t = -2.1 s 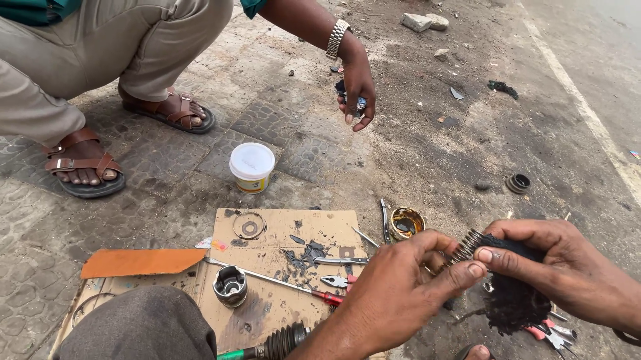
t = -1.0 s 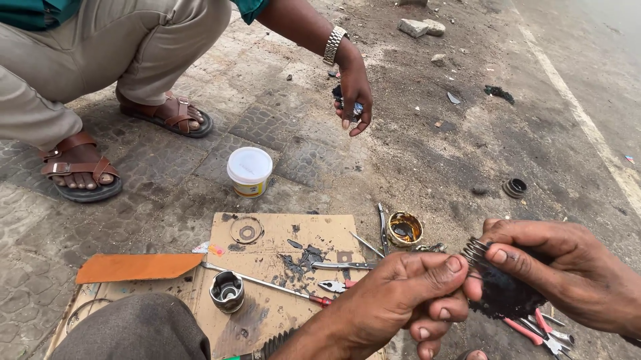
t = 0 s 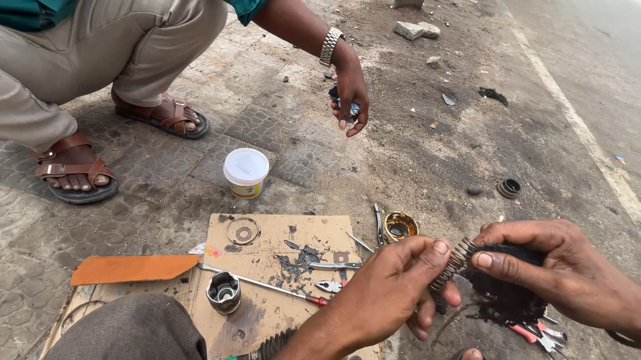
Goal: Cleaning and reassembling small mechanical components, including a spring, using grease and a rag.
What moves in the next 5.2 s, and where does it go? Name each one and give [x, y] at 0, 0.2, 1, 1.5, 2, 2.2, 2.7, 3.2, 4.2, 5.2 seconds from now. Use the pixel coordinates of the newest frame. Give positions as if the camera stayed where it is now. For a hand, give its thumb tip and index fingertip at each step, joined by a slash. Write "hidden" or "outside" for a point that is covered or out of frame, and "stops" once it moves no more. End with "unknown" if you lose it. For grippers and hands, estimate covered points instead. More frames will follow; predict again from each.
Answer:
small metal coil spring: [454, 264] [459, 256] [460, 264] [456, 245] [458, 246] [465, 249] [448, 250] [469, 255] [475, 252] [418, 225]
dark greasy rag: [506, 288] [514, 299] [507, 295] [500, 295] [502, 295] [502, 290] [506, 294] [503, 298] [506, 288] [490, 289]
left hand: [443, 245]/[456, 272] [468, 269]/[459, 269] [442, 243]/[451, 300] [442, 238]/[444, 267] [454, 252]/[448, 264] [451, 250]/[461, 282] [457, 259]/[446, 263] [452, 251]/[462, 293] [453, 257]/[469, 285] [450, 291]/[462, 341]
right hand: [481, 261]/[482, 260] [476, 264]/[484, 267] [494, 253]/[484, 262] [471, 262]/[469, 263] [469, 261]/[470, 266] [482, 263]/[475, 264] [478, 263]/[472, 260] [488, 272]/[475, 259] [493, 266]/[486, 249] [493, 269]/[477, 257]

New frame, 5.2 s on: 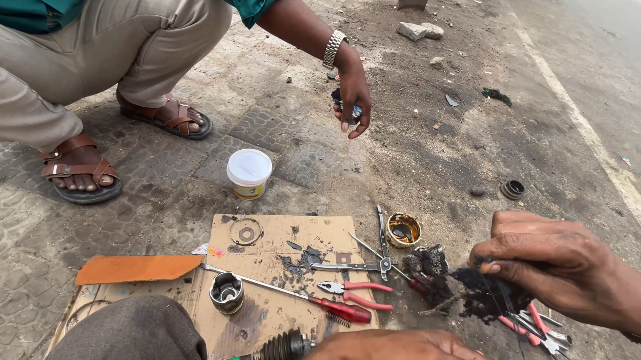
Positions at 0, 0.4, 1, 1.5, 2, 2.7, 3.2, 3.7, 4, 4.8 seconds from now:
small metal coil spring: [420, 229] [401, 220] [417, 242] [433, 264] [377, 230] [435, 262] [451, 246] [435, 236] [442, 233] [397, 227]
dark greasy rag: [493, 293] [515, 278] [492, 343] [495, 292] [482, 243] [444, 282] stops
left hand: [452, 295]/[464, 346] [396, 218]/[407, 250] [407, 228]/[397, 238] [435, 279]/[411, 269] [383, 239]/[354, 244] [444, 279]/[434, 257] [479, 269]/[465, 246] [454, 246]/[446, 229] [442, 251]/[431, 238] [404, 233]/[397, 235]
right hand: [495, 272]/[479, 260] [498, 239]/[495, 245] [455, 313]/[468, 315] [506, 218]/[502, 254] [544, 185]/[541, 204] [500, 282]/[503, 288] [476, 269]/[460, 246] [451, 245]/[452, 228] [460, 223]/[460, 228] [425, 210]/[425, 209]

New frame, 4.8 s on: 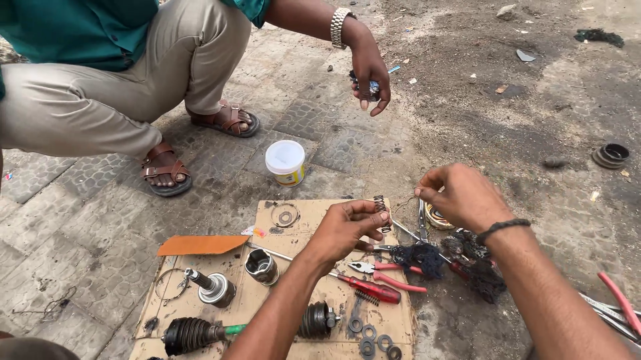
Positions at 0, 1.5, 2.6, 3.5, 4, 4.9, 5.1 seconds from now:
small metal coil spring: [382, 213] [391, 212] [385, 204] [385, 199] [386, 204] stops
left hand: [385, 220]/[386, 221] [390, 223]/[401, 229] [386, 218]/[389, 215] [384, 214]/[387, 206] [392, 214]/[394, 210] [386, 218]/[385, 207] [388, 219]/[392, 211]
right hand: [420, 193]/[425, 192] [396, 195]/[400, 205] [391, 195]/[392, 215] [397, 202]/[396, 205] [399, 195]/[399, 214] [389, 204]/[390, 211] [390, 203]/[398, 218]

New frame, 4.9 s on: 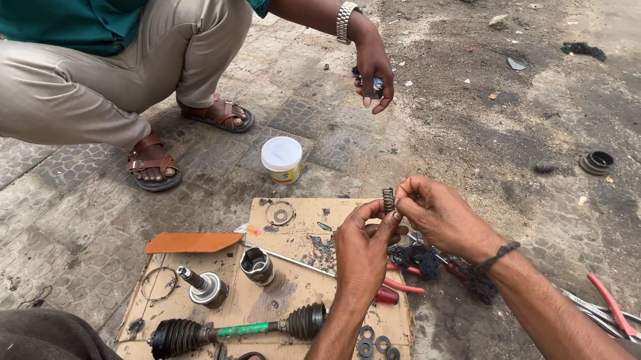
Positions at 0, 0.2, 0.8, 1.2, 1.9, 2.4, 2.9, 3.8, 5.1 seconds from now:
small metal coil spring: [389, 201] [393, 202] [369, 204] [380, 205] [370, 202] [374, 207] [351, 205] [358, 216] [325, 208]
left hand: [395, 215]/[393, 204] [398, 216]/[400, 208] [377, 215]/[376, 208] [383, 218]/[379, 207] [376, 215]/[373, 206] [380, 220]/[374, 206] [361, 212]/[351, 207] [361, 223]/[352, 215] [339, 213]/[338, 211]
right hand: [398, 202]/[398, 209] [398, 200]/[406, 216] [388, 217]/[388, 210] [390, 212]/[392, 216] [378, 215]/[380, 210] [386, 206]/[387, 213] [397, 205]/[396, 214] [362, 239]/[368, 251] [450, 294]/[430, 280]

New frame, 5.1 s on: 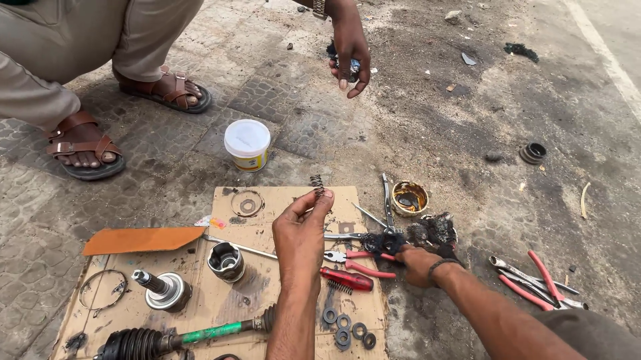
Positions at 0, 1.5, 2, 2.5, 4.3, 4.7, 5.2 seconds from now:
small metal coil spring: [317, 187] [279, 277] [279, 277] [279, 277] [279, 277] [279, 277] [290, 262]
dark greasy rag: [387, 243] [508, 255] stops
small navy, blue and white rag wad: [345, 64] [345, 64] [345, 64] [345, 64] [345, 64] [423, 155] [493, 200]
left hand: [328, 193]/[323, 190] [162, 181]/[156, 118] outside outside outside outside/[173, 352] [267, 285]/[272, 262]
right hand: [416, 266]/[397, 254] [412, 202]/[416, 179] unknown

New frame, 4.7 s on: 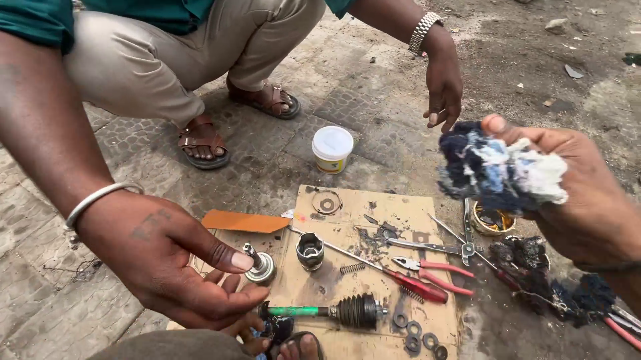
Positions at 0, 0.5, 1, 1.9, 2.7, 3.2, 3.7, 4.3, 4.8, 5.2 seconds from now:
small metal coil spring: [352, 268] [353, 260] hidden hidden [467, 212] [419, 233] hidden hidden [439, 242] hidden
small navy, blue and white rag wad: [499, 172] [580, 211] [421, 222] [477, 215] [450, 231] [400, 241] [430, 259] [437, 254] [352, 236] [439, 251]
left hand: [260, 331]/[254, 318] [330, 278]/[336, 258] [399, 244]/[390, 263] [490, 317]/[503, 273] [444, 255]/[438, 219] [386, 238]/[384, 237] [408, 241]/[400, 232] [420, 248]/[415, 226] [350, 220]/[347, 202] [431, 252]/[434, 228]
right hand: [484, 147]/[463, 164] [559, 214]/[554, 204] [436, 269]/[424, 228] [472, 208]/[489, 196] [458, 212]/[438, 219] [445, 228]/[431, 224] [430, 266]/[431, 266] [446, 252]/[436, 255] [467, 251]/[461, 242] [464, 240]/[456, 252]

